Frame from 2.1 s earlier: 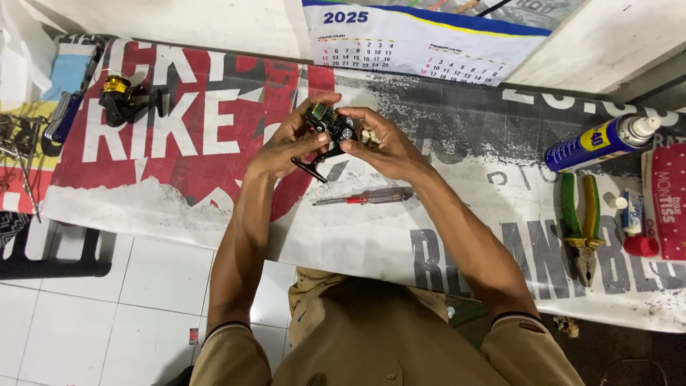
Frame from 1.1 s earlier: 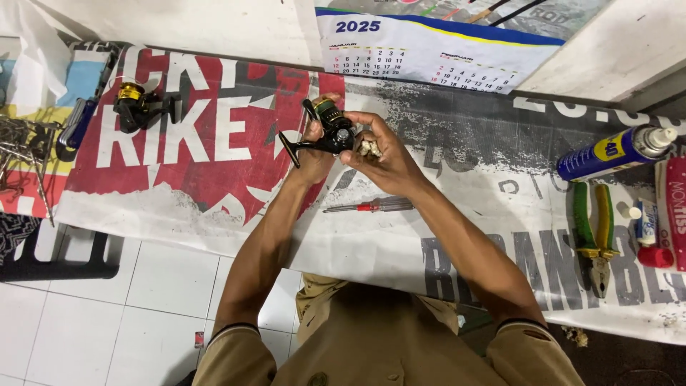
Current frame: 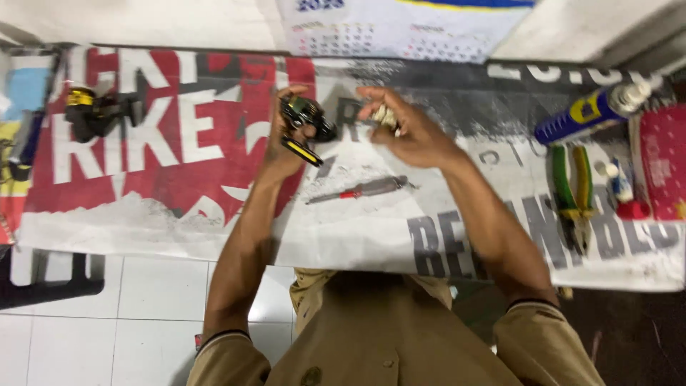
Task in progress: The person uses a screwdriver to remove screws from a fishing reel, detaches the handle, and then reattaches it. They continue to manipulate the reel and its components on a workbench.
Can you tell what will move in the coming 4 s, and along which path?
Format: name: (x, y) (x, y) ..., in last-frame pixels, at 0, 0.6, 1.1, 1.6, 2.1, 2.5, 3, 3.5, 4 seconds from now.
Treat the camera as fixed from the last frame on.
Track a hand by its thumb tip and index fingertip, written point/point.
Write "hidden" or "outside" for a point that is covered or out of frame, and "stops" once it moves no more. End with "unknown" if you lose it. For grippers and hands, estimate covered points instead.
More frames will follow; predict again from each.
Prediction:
black spinning reel with green and gold spool: (307, 118) (300, 119) (305, 117) (310, 118) (290, 117) (290, 119) (293, 120) (289, 114) (291, 113)
crumpled stained tissue: (386, 117) (379, 159) (370, 133) (360, 106) (382, 93) (337, 118) hidden hidden hidden
left hand: (311, 129)/(301, 86) (309, 128)/(292, 94) (318, 118)/(307, 97) (305, 121)/(292, 92) (281, 113)/(286, 96) (277, 118)/(285, 98) (295, 121)/(284, 95) (312, 119)/(297, 95) (302, 113)/(285, 95)
right hand: (370, 135)/(359, 92) (353, 175)/(352, 141) (330, 156)/(326, 130) (342, 102)/(334, 93) (385, 100)/(365, 72) (326, 122)/(323, 113) (310, 125)/(311, 126) (370, 195)/(363, 177) (388, 194)/(380, 176)

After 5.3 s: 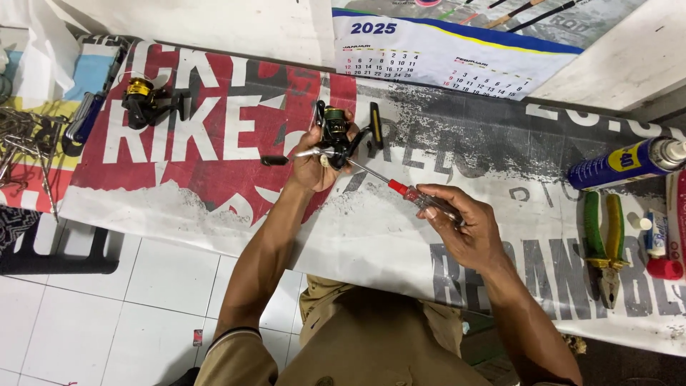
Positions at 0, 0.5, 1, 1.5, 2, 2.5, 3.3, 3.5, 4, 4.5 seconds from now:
black spinning reel with green and gold spool: (336, 135) (333, 126) (333, 126) (346, 134) (344, 131) (340, 127) (339, 133) (330, 125) (320, 122) (316, 120)
screwdriver with clear and red handle: (404, 191) (401, 167) (396, 164) (380, 126) (348, 109) (349, 111) (380, 89) (392, 113) (378, 155) (380, 167)
crumpled stained tissue: (326, 161) hidden hidden hidden hidden hidden hidden (322, 148) (319, 143) (315, 143)
thin metal bail wire: hidden hidden hidden hidden hidden hidden (372, 110) (375, 136) stops
left hand: (318, 126)/(352, 115) (350, 138)/(335, 108) (350, 134)/(337, 109) (326, 123)/(345, 115) (337, 136)/(343, 110) (341, 136)/(343, 105) (332, 130)/(335, 109) (313, 124)/(333, 110) (309, 124)/(314, 103) (306, 125)/(308, 98)
right hand: (427, 211)/(419, 189) (416, 181)/(411, 164) (413, 179)/(407, 162) (391, 152)/(390, 137) (345, 149)/(357, 130) (340, 143)/(347, 128) (369, 119)/(371, 116) (383, 137)/(387, 137) (386, 177)/(382, 168) (384, 181)/(381, 169)

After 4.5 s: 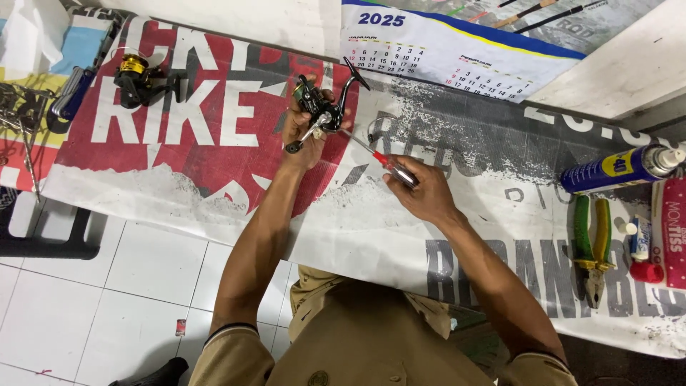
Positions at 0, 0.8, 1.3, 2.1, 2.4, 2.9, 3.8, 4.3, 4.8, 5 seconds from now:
black spinning reel with green and gold spool: (320, 109) (328, 114) (325, 110) (337, 135) (335, 140) (334, 149) (337, 157) (335, 154) stops
screwdriver with clear and red handle: (383, 161) (401, 155) (387, 154) (370, 138) (374, 135) (376, 163) (384, 189) (392, 161) (398, 127) (392, 122)
left hand: (309, 114)/(314, 86) (331, 118)/(325, 87) (340, 123)/(327, 89) (354, 146)/(336, 120) (354, 149)/(335, 122) (354, 160)/(334, 133) (339, 145)/(340, 148) (357, 163)/(336, 144) (352, 158)/(339, 143) (347, 161)/(333, 145)
right hand: (386, 174)/(383, 162) (397, 173)/(399, 170) (403, 170)/(401, 159) (361, 148)/(365, 146) (363, 148)/(363, 143) (361, 159)/(363, 156) (358, 177)/(366, 172) (368, 163)/(371, 159) (371, 148)/(371, 146) (367, 145)/(367, 144)

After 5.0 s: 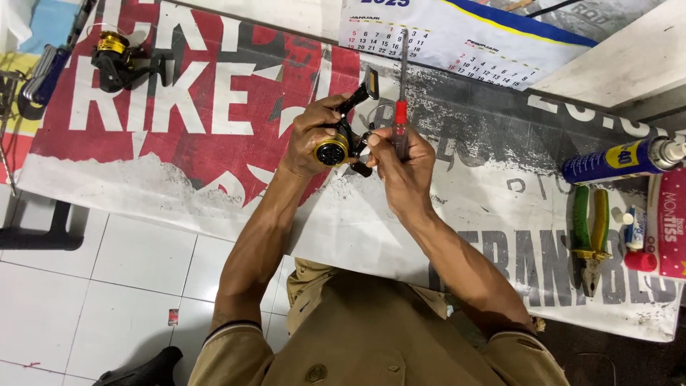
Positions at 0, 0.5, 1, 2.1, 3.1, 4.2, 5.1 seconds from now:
black spinning reel with green and gold spool: (338, 144) (346, 107) (355, 111) (360, 118) (356, 121) (363, 122) (358, 117)
screwdriver with clear and red handle: (401, 113) (394, 88) (388, 91) (388, 92) (374, 102) (383, 110) (381, 109)
left hand: (352, 154)/(338, 136) (366, 120)/(346, 86) (366, 119)/(364, 90) (367, 134)/(370, 98) (363, 139)/(364, 93) (369, 138)/(371, 98) (361, 133)/(361, 86)
right hand: (373, 137)/(373, 135) (374, 115)/(379, 107) (365, 114)/(368, 99) (378, 121)/(377, 99) (373, 129)/(368, 102) (378, 135)/(386, 129) (376, 131)/(381, 132)

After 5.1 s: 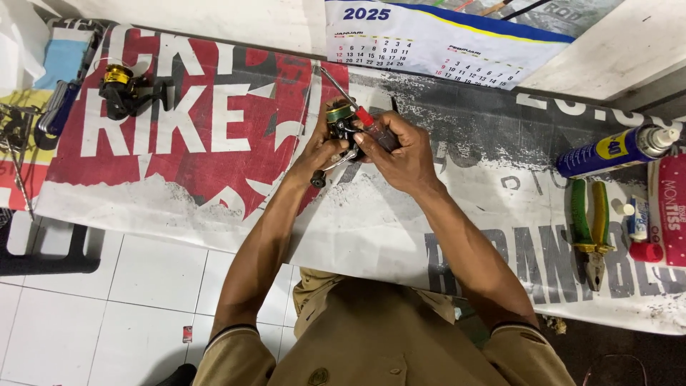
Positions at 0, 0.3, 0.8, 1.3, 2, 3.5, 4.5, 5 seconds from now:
screwdriver with clear and red handle: (364, 117) (361, 119) (357, 119) (355, 118) (356, 114) (355, 111) (350, 103) (347, 94)
left hand: (348, 141)/(345, 97) (341, 144)/(342, 96) (343, 141)/(346, 94) (339, 136)/(341, 93) (343, 140)/(339, 97) (337, 130)/(339, 94) (329, 121)/(335, 97) (339, 128)/(341, 98)
right hand: (361, 137)/(367, 139) (359, 139)/(365, 138) (355, 139)/(361, 137) (356, 138)/(360, 139) (354, 135)/(357, 134) (357, 129)/(360, 127) (355, 123)/(357, 121) (350, 117)/(347, 113)

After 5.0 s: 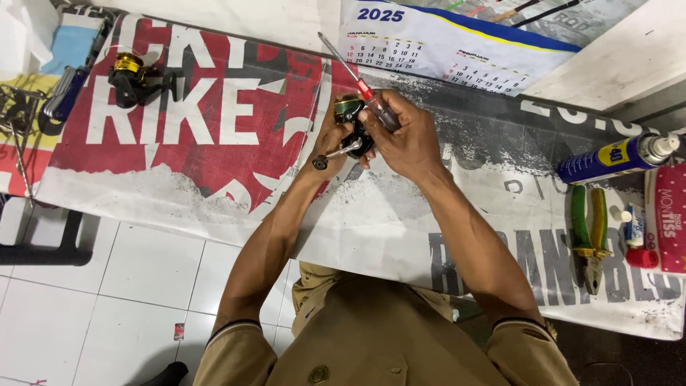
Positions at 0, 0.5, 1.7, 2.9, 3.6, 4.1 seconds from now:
black spinning reel with green and gold spool: (353, 123) (353, 127) (349, 128) (360, 135) (359, 130) (364, 134)
screwdriver with clear and red handle: (364, 91) (357, 92) (355, 113) (354, 114) (363, 115) (365, 110)
left hand: (351, 125)/(353, 96) (344, 129)/(348, 91) (347, 131)/(350, 95) (357, 137)/(359, 98) stops
right hand: (366, 114)/(363, 109) (364, 115)/(359, 102) (362, 121)/(370, 122) (371, 124)/(365, 107) (372, 125)/(378, 123) (376, 127)/(373, 105)

